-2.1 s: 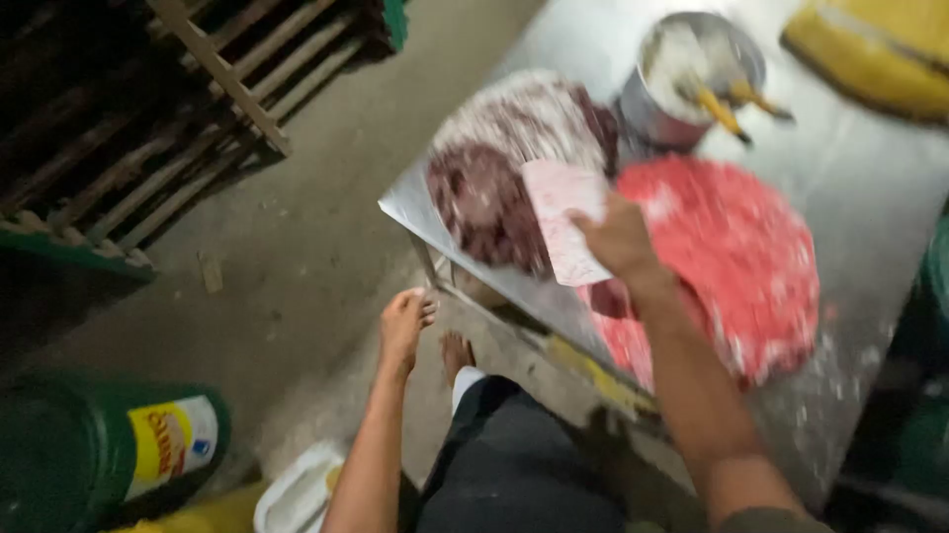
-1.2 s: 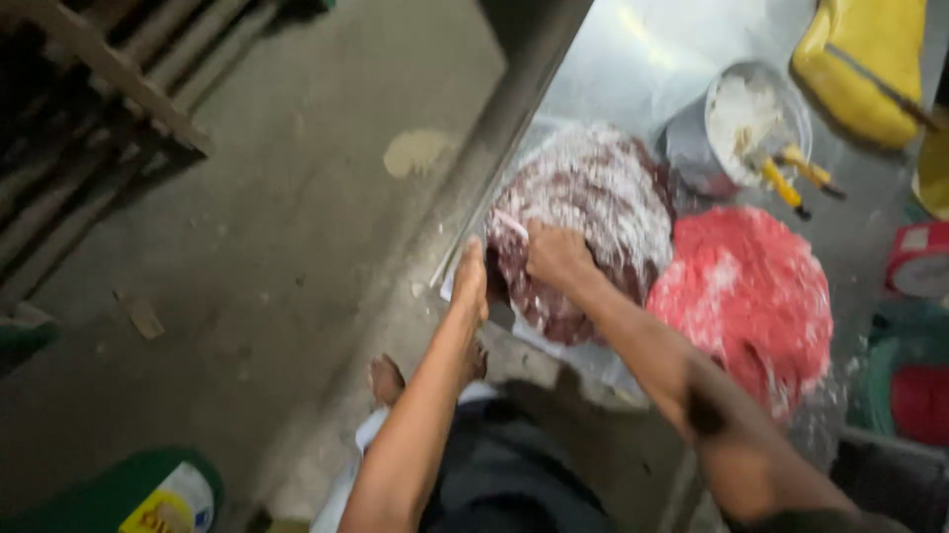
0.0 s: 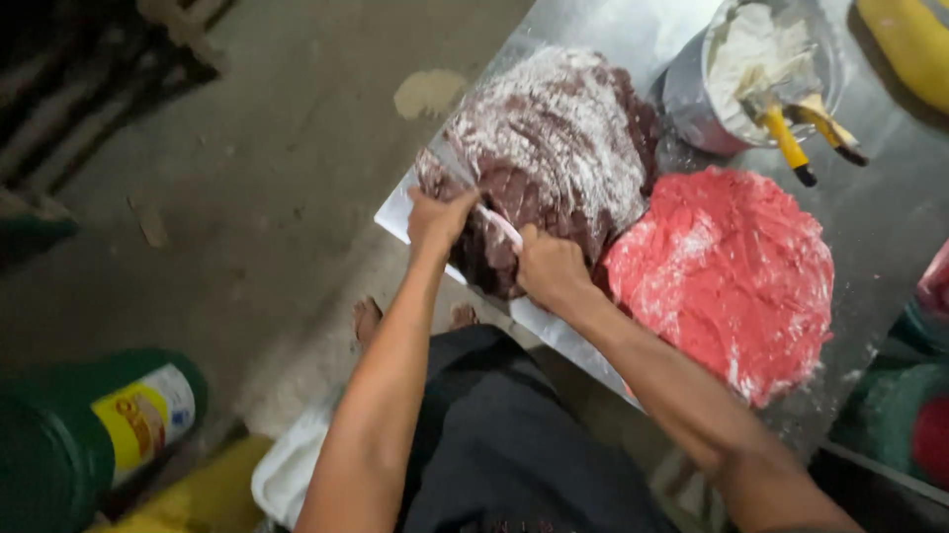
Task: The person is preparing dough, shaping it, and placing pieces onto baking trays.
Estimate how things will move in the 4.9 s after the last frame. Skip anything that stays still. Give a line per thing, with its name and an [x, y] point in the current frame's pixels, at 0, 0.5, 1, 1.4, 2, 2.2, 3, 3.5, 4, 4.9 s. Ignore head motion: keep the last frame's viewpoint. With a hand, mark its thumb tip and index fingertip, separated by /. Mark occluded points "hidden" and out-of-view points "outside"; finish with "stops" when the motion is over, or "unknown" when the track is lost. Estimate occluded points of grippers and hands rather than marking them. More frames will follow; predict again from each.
pale pink plastic dough scraper: [503, 227] [633, 163] [633, 163] [633, 163] [633, 163] [633, 163] hidden hidden hidden hidden
portion of dark brown dough: [472, 244] [486, 242] [488, 252] [478, 238] [466, 237] [520, 188] outside outside outside outside
left hand: [479, 192]/[409, 191] [456, 171]/[413, 164] [463, 195]/[457, 159] [455, 189]/[462, 171] [452, 191]/[465, 181] [497, 118]/[527, 123] outside outside outside outside
right hand: [523, 257]/[532, 253] [660, 211]/[683, 223] [552, 289]/[544, 294] [511, 270]/[523, 275] [481, 287]/[501, 294] [507, 249]/[526, 262] outside outside outside outside

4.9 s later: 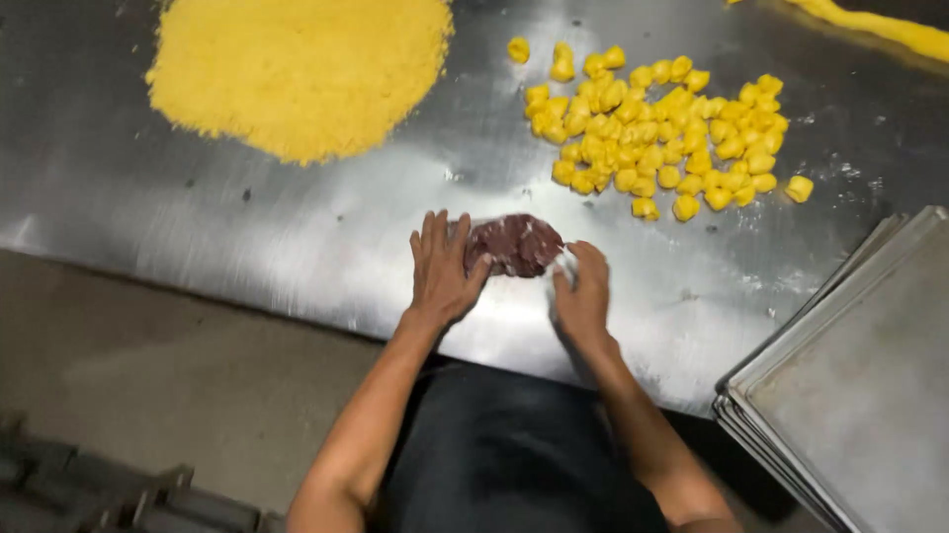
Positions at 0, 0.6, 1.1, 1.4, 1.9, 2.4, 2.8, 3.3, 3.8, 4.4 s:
portion of dark brown dough: [513, 246] [496, 222] [494, 249] [481, 261] [528, 228] [532, 243] [502, 305] [500, 238] [467, 295] [533, 286]
left hand: [487, 260]/[464, 216] [494, 208]/[494, 182] [499, 254]/[505, 238] [482, 284]/[493, 253] [525, 233]/[533, 209] [569, 221]/[549, 183] [521, 352]/[519, 309] [492, 185]/[477, 148] [514, 394]/[529, 338] [544, 324]/[523, 273]
right hand: [560, 268]/[568, 247] [520, 194]/[532, 189] [513, 243]/[519, 235] [482, 279]/[501, 263] [529, 241]/[546, 224] [572, 218]/[608, 183] [542, 356]/[560, 313] [544, 206]/[586, 177] [525, 378]/[547, 346] [607, 341]/[643, 306]

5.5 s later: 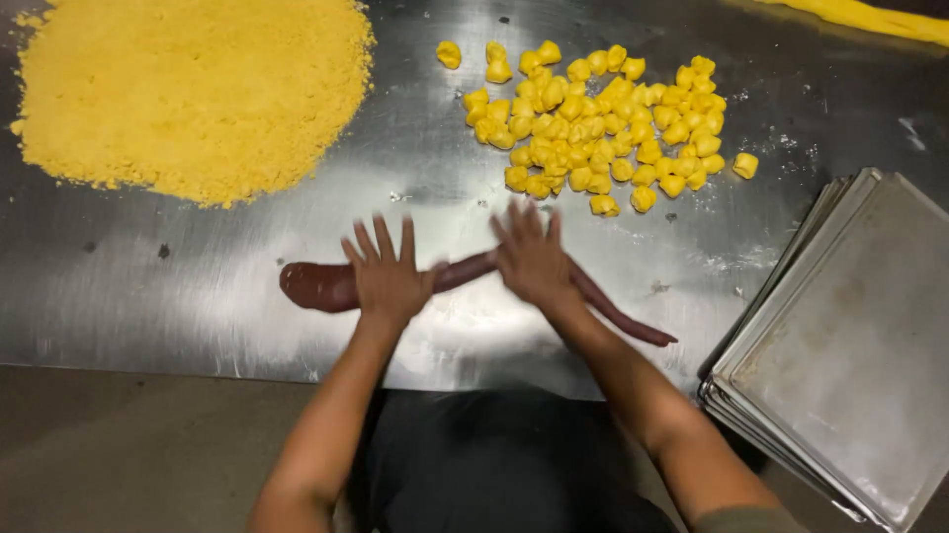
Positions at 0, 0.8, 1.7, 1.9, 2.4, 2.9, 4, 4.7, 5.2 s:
portion of dark brown dough: [460, 272] [460, 285] [456, 276] [459, 285] [469, 254] [446, 277] [461, 283] stops
small yellow dough piece: [516, 178] [516, 178] [516, 178] [516, 178] [516, 178] [525, 187] [644, 313] [648, 336] [648, 333]
left hand: [443, 262]/[405, 219] [404, 282]/[369, 248] [574, 292]/[562, 250] [559, 317]/[556, 283] [520, 226]/[499, 205] [538, 191]/[519, 189] [662, 339]/[652, 304] [661, 334]/[649, 326] [654, 347]/[661, 334]
right hand: [494, 253]/[498, 213] [520, 332]/[529, 295] [612, 329]/[614, 280] [658, 340]/[659, 305] [614, 314]/[606, 301] [608, 288]/[612, 270] [679, 333]/[665, 315] [669, 362]/[665, 323] [670, 347]/[664, 321]

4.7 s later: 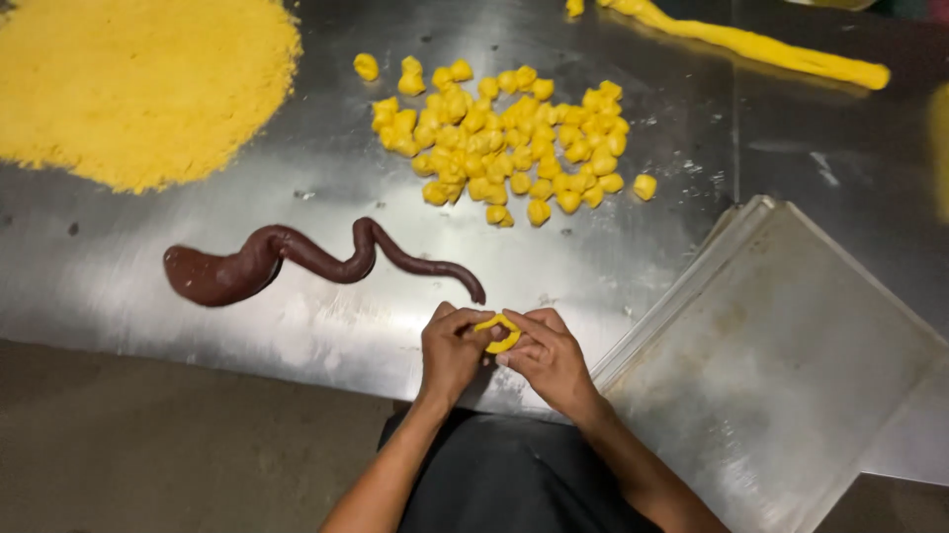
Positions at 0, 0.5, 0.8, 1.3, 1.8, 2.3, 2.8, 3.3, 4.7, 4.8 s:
small yellow dough piece: [500, 332] [501, 329] [500, 335] [506, 345] [511, 353] [515, 361] [817, 311] stops
small yellow dough piece: [500, 216] [500, 216] [500, 216] [500, 216] [500, 216] [500, 216] [504, 233] [596, 294] [421, 352] [418, 350]
left hand: [500, 327]/[494, 320] [492, 340]/[499, 327] [469, 350]/[485, 299] [315, 334]/[320, 312] [317, 329]/[320, 312] [417, 284]/[420, 265] [525, 230]/[518, 222] [624, 292]/[616, 285] [434, 348]/[436, 345] [431, 347]/[433, 343]
right hand: [502, 355]/[502, 316] [504, 340]/[496, 312] [501, 343]/[502, 334] [490, 290]/[531, 265] [489, 292]/[534, 264] [515, 349]/[530, 348] [835, 314]/[843, 299] [948, 438]/[934, 439] [816, 308]/[857, 283] [815, 299]/[864, 304]

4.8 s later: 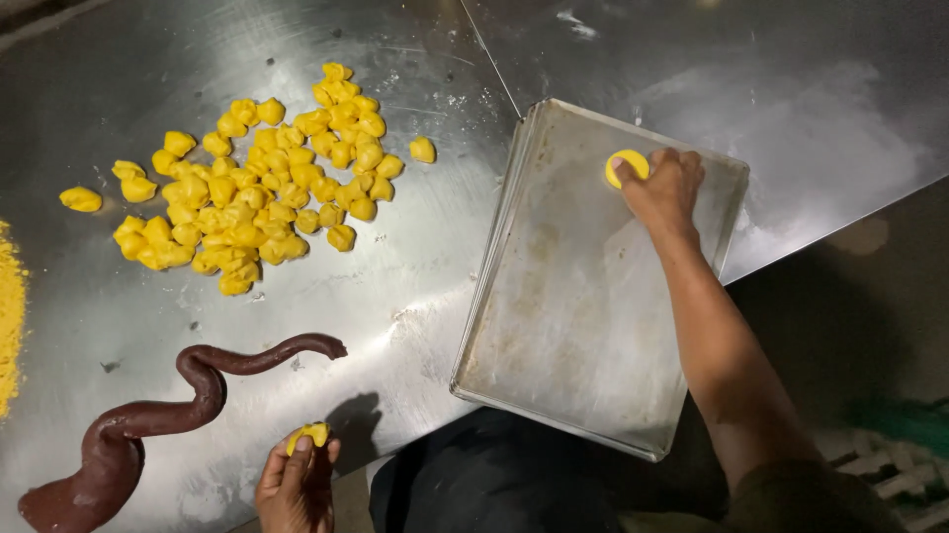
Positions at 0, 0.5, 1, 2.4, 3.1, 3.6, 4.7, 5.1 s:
small yellow dough piece: [307, 437] [303, 434] [293, 452] [308, 417] [247, 500] [244, 485] [311, 470] [339, 415]
left hand: [301, 441]/[305, 432] [299, 434]/[297, 422] [282, 456]/[276, 441] [306, 463]/[306, 403] [238, 523]/[232, 495] [235, 513]/[241, 477] [314, 491]/[292, 460] [203, 507]/[198, 482]
right hand: [614, 170]/[655, 150] [641, 155]/[655, 146] [584, 195]/[605, 164] [315, 444]/[307, 418] [307, 374]/[302, 371] [250, 508]/[252, 497] [329, 489]/[302, 470] [351, 413]/[338, 409]

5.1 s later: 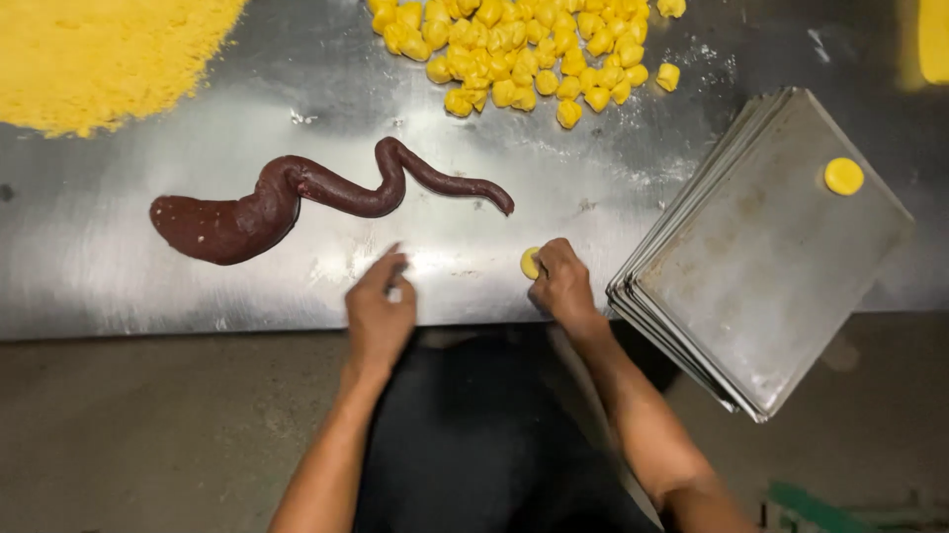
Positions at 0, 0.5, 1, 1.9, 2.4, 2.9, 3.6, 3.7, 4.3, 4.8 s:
small yellow dough piece: [532, 262] hidden hidden [824, 202] [822, 198] [821, 209] stops
small yellow dough piece: hidden hidden hidden [570, 131] [464, 232] [377, 335] [525, 224] [559, 228] [577, 252] [554, 268]
left hand: [402, 279]/[404, 255] [297, 272]/[300, 257] [427, 172]/[420, 148] [574, 127]/[563, 119] [468, 238]/[457, 225] [380, 333]/[378, 324] [543, 266]/[515, 211] [571, 257]/[558, 214] [571, 275]/[569, 236] [527, 302]/[540, 238]
right hand: [545, 265]/[537, 256] [509, 217]/[547, 186] [516, 212]/[555, 184] [829, 212]/[848, 195] [801, 205]/[821, 185] [488, 205]/[501, 186] [559, 246]/[546, 226] [575, 247]/[569, 230] [589, 262]/[592, 238] [551, 272]/[555, 255]

